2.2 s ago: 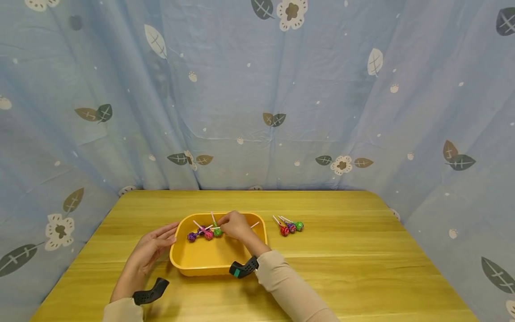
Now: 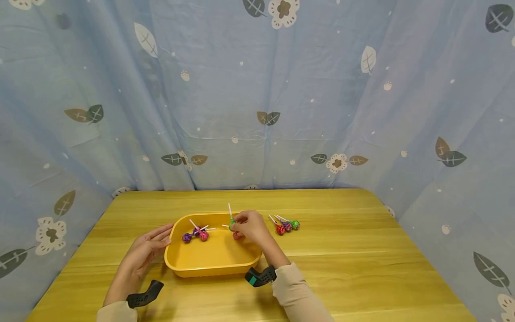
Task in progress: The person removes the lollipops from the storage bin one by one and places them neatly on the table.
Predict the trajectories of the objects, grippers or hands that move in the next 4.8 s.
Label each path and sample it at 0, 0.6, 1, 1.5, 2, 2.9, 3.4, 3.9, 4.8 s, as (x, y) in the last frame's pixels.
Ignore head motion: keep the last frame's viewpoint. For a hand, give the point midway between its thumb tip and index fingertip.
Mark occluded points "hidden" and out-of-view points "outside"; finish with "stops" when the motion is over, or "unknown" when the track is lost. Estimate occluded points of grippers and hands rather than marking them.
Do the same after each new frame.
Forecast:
green and red lollipop: (232, 222) (246, 217) (255, 213) (277, 207) (294, 208) (304, 220) stops
right hand: (229, 225) (242, 220) (252, 215) (274, 208) (293, 207) (301, 218) (302, 221) (302, 221) (304, 216)

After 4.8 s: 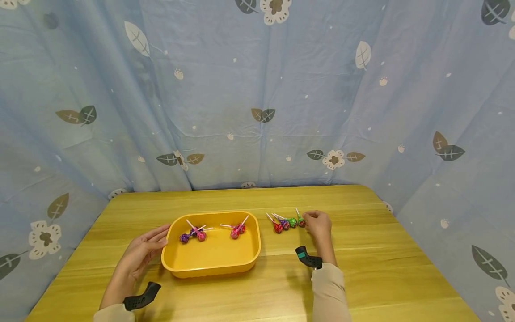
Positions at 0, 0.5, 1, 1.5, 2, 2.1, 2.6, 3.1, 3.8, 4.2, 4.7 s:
right hand: (302, 214) (300, 208) (290, 203) (264, 210) (242, 213) (237, 215) (216, 218) (203, 223) (196, 230) (197, 230) (195, 236)

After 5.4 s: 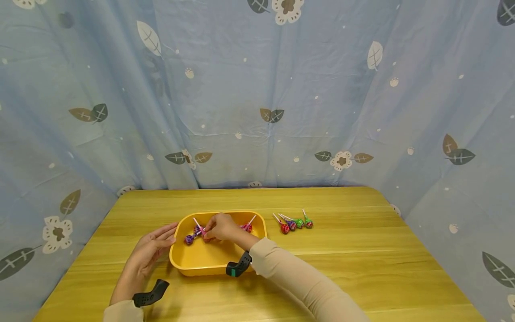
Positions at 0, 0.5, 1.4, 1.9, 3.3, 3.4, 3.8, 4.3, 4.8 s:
pink lollipop: (204, 233) (210, 231) (233, 217) (247, 213) (308, 206) (310, 208) (314, 214) (315, 219) (315, 221)
right hand: (202, 236) (207, 235) (230, 220) (245, 214) (306, 204) (309, 206) (313, 214) (316, 219) (315, 219)

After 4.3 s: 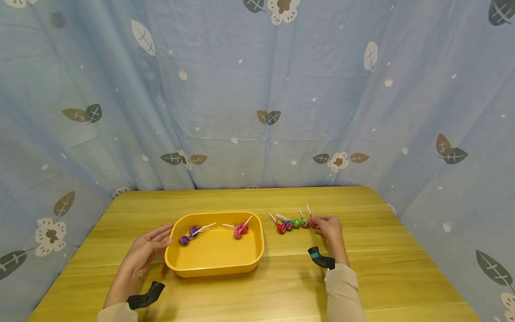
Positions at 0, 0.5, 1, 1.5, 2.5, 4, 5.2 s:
right hand: (312, 219) (311, 219) (312, 219) (315, 216) (286, 210) (211, 212) (181, 235)

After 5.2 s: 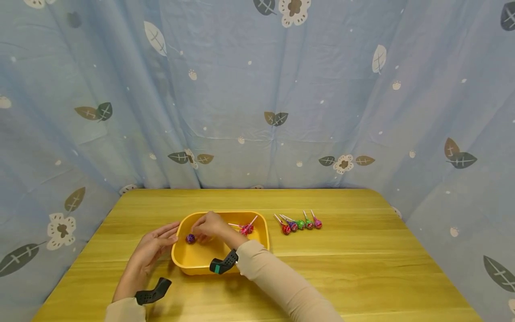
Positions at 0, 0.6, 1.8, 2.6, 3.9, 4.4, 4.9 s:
purple lollipop: (192, 239) (192, 243) (194, 250) (196, 251) (224, 234) (238, 225) (247, 220)
right hand: (188, 233) (190, 241) (190, 246) (191, 250) (219, 239) (234, 229) (242, 222)

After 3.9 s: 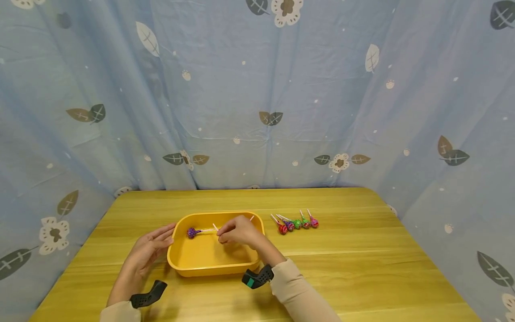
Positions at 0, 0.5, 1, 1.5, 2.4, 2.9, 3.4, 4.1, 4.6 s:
purple lollipop: (220, 235) (234, 226) (243, 220) (256, 217) (288, 219) (304, 216) (317, 216) (320, 220) (322, 219)
right hand: (215, 240) (230, 230) (238, 223) (252, 221) (285, 220) (302, 215) (316, 214) (318, 218) (319, 218)

